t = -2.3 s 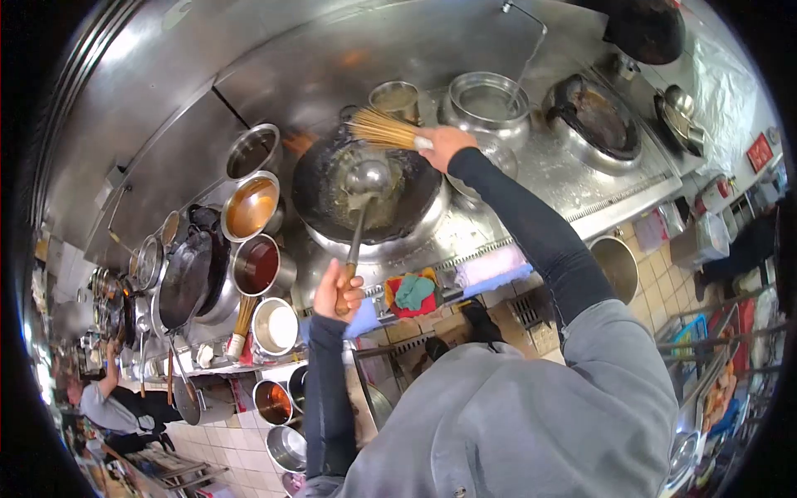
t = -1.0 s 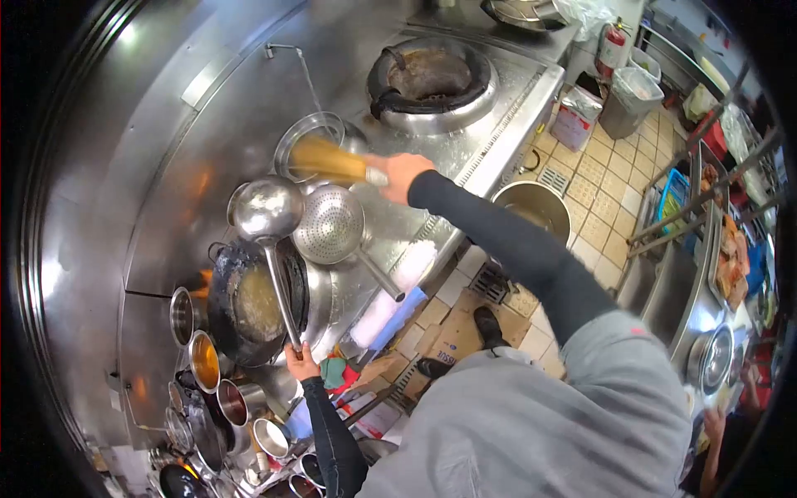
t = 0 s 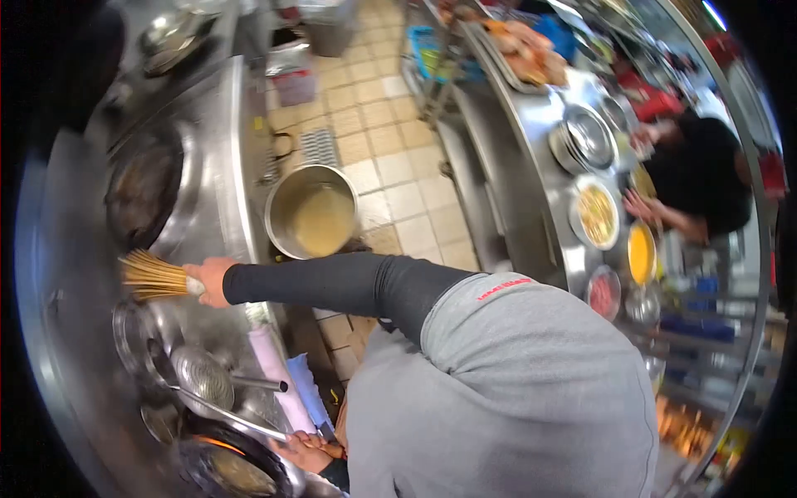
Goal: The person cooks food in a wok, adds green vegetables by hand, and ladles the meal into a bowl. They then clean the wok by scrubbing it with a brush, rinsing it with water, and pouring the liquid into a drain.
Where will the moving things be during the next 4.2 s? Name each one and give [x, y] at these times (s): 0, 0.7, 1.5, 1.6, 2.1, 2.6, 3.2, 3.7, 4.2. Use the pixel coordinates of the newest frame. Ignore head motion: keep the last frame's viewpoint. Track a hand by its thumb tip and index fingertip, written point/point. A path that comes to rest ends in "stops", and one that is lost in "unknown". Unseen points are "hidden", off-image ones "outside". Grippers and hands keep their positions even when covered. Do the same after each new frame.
bamboo wok brush: [162, 276] [153, 372] outside outside outside outside outside outside outside
steel ladle with wooden grip: [199, 398] [199, 384] [215, 413] stops
left hand: [289, 436]/[270, 434] [304, 351]/[297, 343] [284, 494]/[285, 494] stops
right hand: [210, 300]/[191, 273] [213, 378]/[185, 353] [254, 497]/[245, 496] outside/[242, 495] outside outside outside/[245, 493] outside/[253, 497] outside

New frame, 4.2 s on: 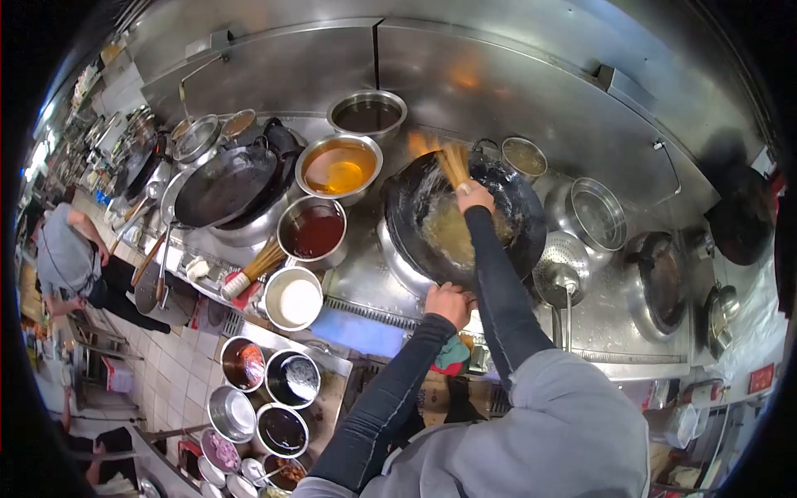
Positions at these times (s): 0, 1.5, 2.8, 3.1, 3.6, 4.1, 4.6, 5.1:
black wok: [466, 222] [460, 221] [470, 221] [465, 219] [477, 220] [478, 228] [476, 255] [482, 269]
bamboo wok brush: [456, 169] [511, 222] [524, 216] [463, 227] [459, 242] [568, 185] [615, 283] [594, 299]
left hand: [471, 304]/[469, 301] [479, 297]/[468, 297] [480, 296]/[465, 297] [481, 297]/[467, 298] [480, 298]/[466, 298] [481, 303]/[467, 300] [483, 336]/[468, 335] [491, 340]/[465, 342]
right hand: [452, 201]/[458, 195] [521, 227]/[524, 225] [537, 224]/[543, 220] [485, 242]/[487, 241] [480, 263]/[481, 257] [582, 205]/[584, 195] [625, 299]/[622, 294] [609, 320]/[606, 312]

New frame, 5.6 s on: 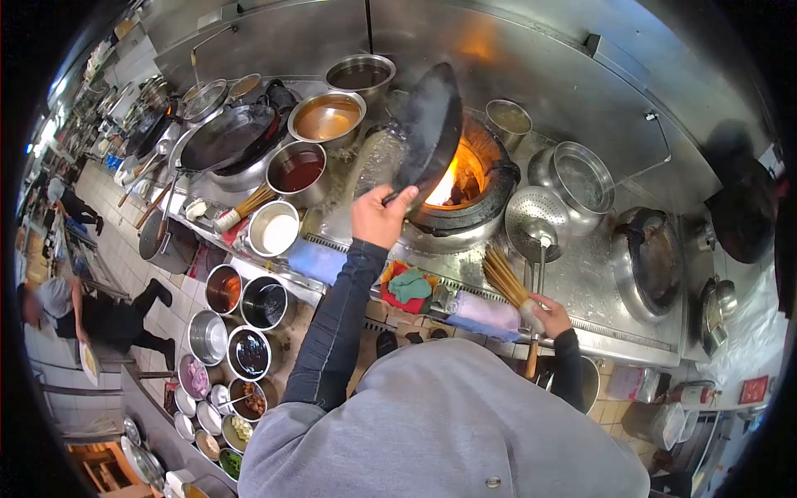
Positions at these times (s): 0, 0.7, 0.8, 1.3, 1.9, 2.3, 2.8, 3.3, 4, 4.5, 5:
black wok: [426, 139] [449, 215] [446, 196] [447, 164] stops
steel ladle with wooden grip: [543, 249] [549, 257] [582, 213] [577, 178] [584, 191] [592, 197] [585, 257] [567, 263] [583, 186] [560, 152] [547, 155]
perforated steel skimmer: [537, 222] [537, 222] [537, 222] [537, 222] [537, 222] [538, 228] [566, 230] [564, 236] [539, 232] stops
left hand: [414, 190]/[391, 207] [454, 291]/[431, 294] [454, 271]/[435, 271] [466, 270]/[467, 252] [518, 349]/[510, 350] [545, 289]/[547, 300] [589, 295]/[589, 299] [561, 290]/[556, 293] [516, 330]/[518, 331] [439, 230]/[433, 229] [438, 232]/[433, 230]
right hand: [532, 307]/[530, 296] [547, 332]/[550, 333] [561, 309]/[561, 311] [601, 176]/[603, 178] [584, 229]/[586, 230] [624, 234]/[618, 230] [603, 338]/[598, 331] [558, 367]/[576, 352] [611, 196]/[614, 200] [622, 218]/[595, 203] [585, 258]/[580, 247]

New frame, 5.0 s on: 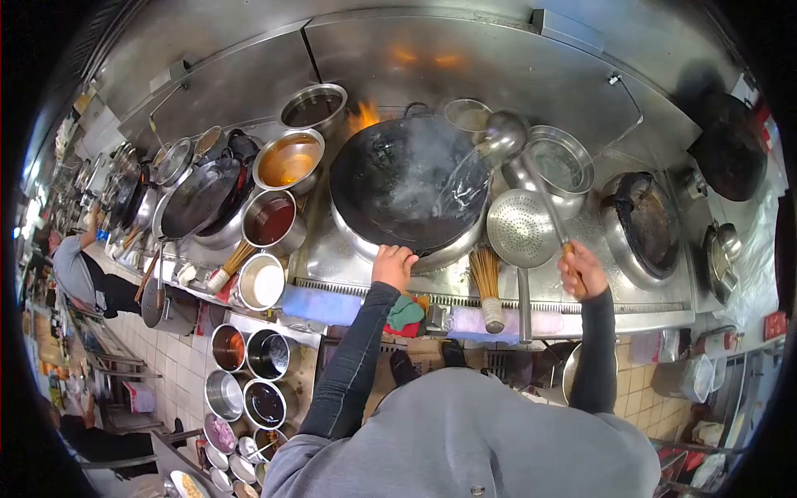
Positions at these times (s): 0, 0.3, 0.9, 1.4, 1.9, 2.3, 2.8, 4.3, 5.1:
bamboo wok brush: [487, 286] [487, 286] [487, 286] [487, 286] [487, 286] [487, 277] [436, 218] [421, 174] [451, 187]
steel ladle with wooden grip: [513, 149] [557, 168] [545, 153] [495, 168] [533, 261] stops
right hand: [569, 253]/[563, 241] [564, 199]/[564, 197] [607, 185]/[583, 179] [549, 276]/[536, 259] [538, 368]/[547, 362] [491, 313]/[506, 288] [446, 208]/[441, 192] [417, 162]/[426, 156] [426, 167]/[428, 161]

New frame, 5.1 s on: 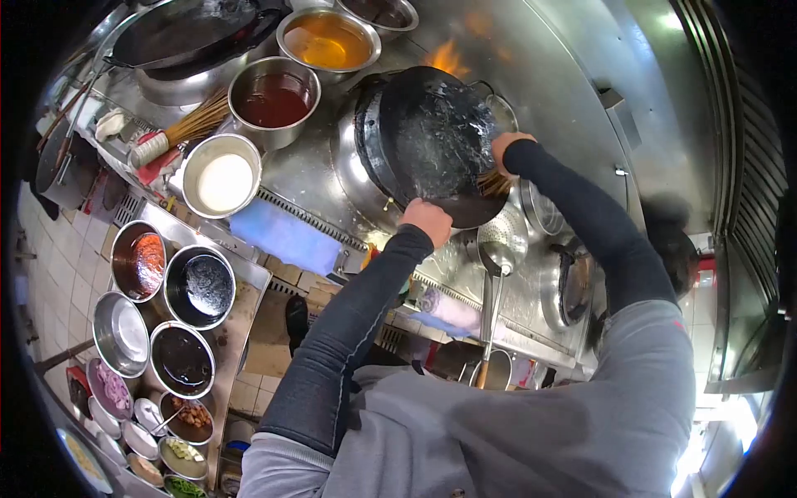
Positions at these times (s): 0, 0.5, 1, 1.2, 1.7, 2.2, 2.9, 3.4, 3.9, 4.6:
black wok: [446, 147] [447, 146] [471, 150] [471, 152] [468, 148] [468, 149] [463, 144] [460, 147] [466, 152] [460, 150]
bamboo wok brush: [494, 182] [488, 147] [454, 128] [492, 106] [503, 125] [498, 129] [509, 197] [516, 172] [470, 98] [510, 198]
right hand: [503, 157]/[503, 151] [499, 166]/[501, 166] [451, 146]/[450, 145] [460, 127]/[460, 128] [495, 152]/[495, 156] [481, 160]/[482, 160] [510, 217]/[508, 210] [511, 190]/[510, 188] [453, 131]/[455, 130] [528, 206]/[522, 191]

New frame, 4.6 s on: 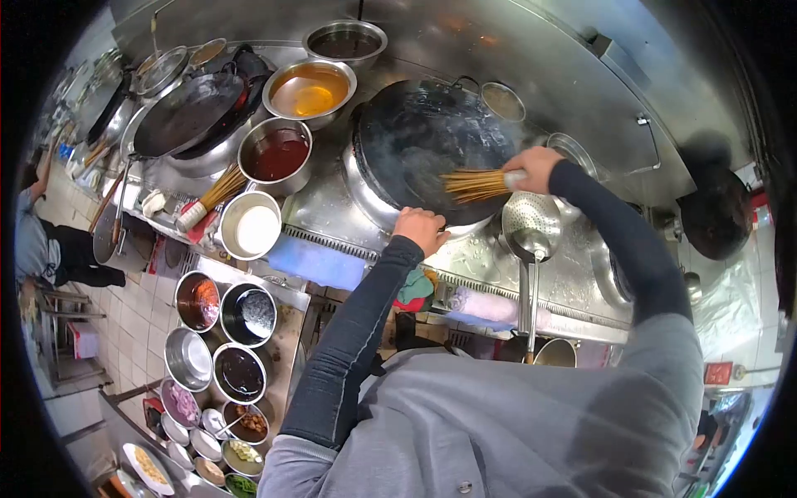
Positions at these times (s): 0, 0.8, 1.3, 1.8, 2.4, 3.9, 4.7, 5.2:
black wok: [436, 152] [433, 153] [436, 150] [436, 151] [455, 146] [455, 155] [438, 194] [482, 156]
bamboo wok brush: [481, 184] [448, 180] [455, 150] [452, 127] [408, 151] [513, 179] [531, 273] [508, 275]
left hand: [448, 233]/[437, 227] [447, 233]/[435, 228] [449, 231]/[435, 227] [450, 236]/[435, 233] [448, 233]/[439, 227] [450, 236]/[435, 229] [462, 276]/[435, 275] [471, 209]/[443, 227]
right hand: [516, 185]/[508, 172] [470, 175]/[467, 166] [476, 155]/[479, 153] [471, 148]/[473, 145] [433, 165]/[430, 157] [535, 201]/[534, 199] [551, 298]/[547, 289] [514, 305]/[514, 299]

